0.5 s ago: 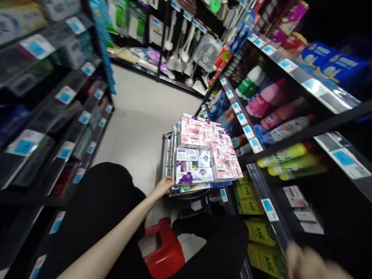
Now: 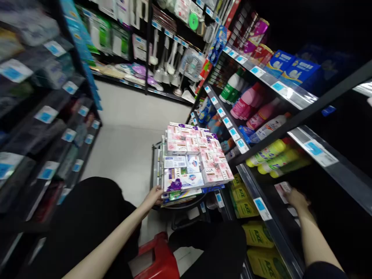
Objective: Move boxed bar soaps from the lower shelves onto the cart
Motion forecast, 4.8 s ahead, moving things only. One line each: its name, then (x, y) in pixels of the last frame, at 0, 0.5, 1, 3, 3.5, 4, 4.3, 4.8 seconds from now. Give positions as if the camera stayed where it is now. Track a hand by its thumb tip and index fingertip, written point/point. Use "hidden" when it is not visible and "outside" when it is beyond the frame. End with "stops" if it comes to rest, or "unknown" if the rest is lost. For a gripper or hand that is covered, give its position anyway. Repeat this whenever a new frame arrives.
pink LUX soap box: (285, 191) (274, 214) (208, 185) (192, 158) stops
pink LUX soap box: (293, 212) (293, 212) (293, 212) (299, 203) (278, 212) (254, 222) (190, 245) (172, 173)
left hand: (168, 189)/(165, 189) (168, 191)/(164, 191) (168, 192)/(164, 192) (167, 186)/(166, 189) (163, 187)/(164, 192) (156, 181)/(154, 180) (188, 235)/(191, 219) (164, 168)/(162, 172)
right hand: (287, 192)/(289, 193) (269, 219)/(262, 199) (207, 190)/(208, 177) (290, 195)/(304, 204) unknown

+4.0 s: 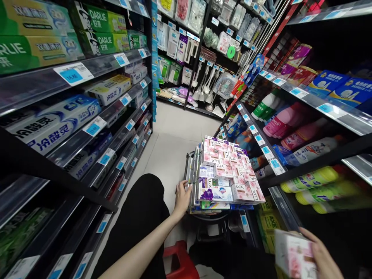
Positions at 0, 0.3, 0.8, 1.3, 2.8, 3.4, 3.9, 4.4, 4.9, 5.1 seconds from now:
pink LUX soap box: (295, 257) (228, 252) (207, 179) (209, 173) stops
pink LUX soap box: hidden hidden hidden hidden outside (215, 191) (215, 191) (212, 187) (209, 185) (208, 187)
left hand: (192, 185)/(189, 184) (225, 244)/(225, 228) (201, 175)/(197, 178) (207, 169)/(200, 168) (167, 214)/(170, 202) (165, 220)/(166, 205) (175, 204)/(179, 195) (203, 173)/(204, 167) (203, 173)/(200, 165) (202, 173)/(199, 166)
right hand: (311, 242)/(301, 229) (230, 222)/(227, 216) (240, 220)/(236, 221) (236, 217)/(230, 217) outside (221, 187)/(222, 188) (206, 195)/(223, 188) (204, 192)/(221, 187) (219, 177)/(223, 173) (235, 173)/(240, 170)

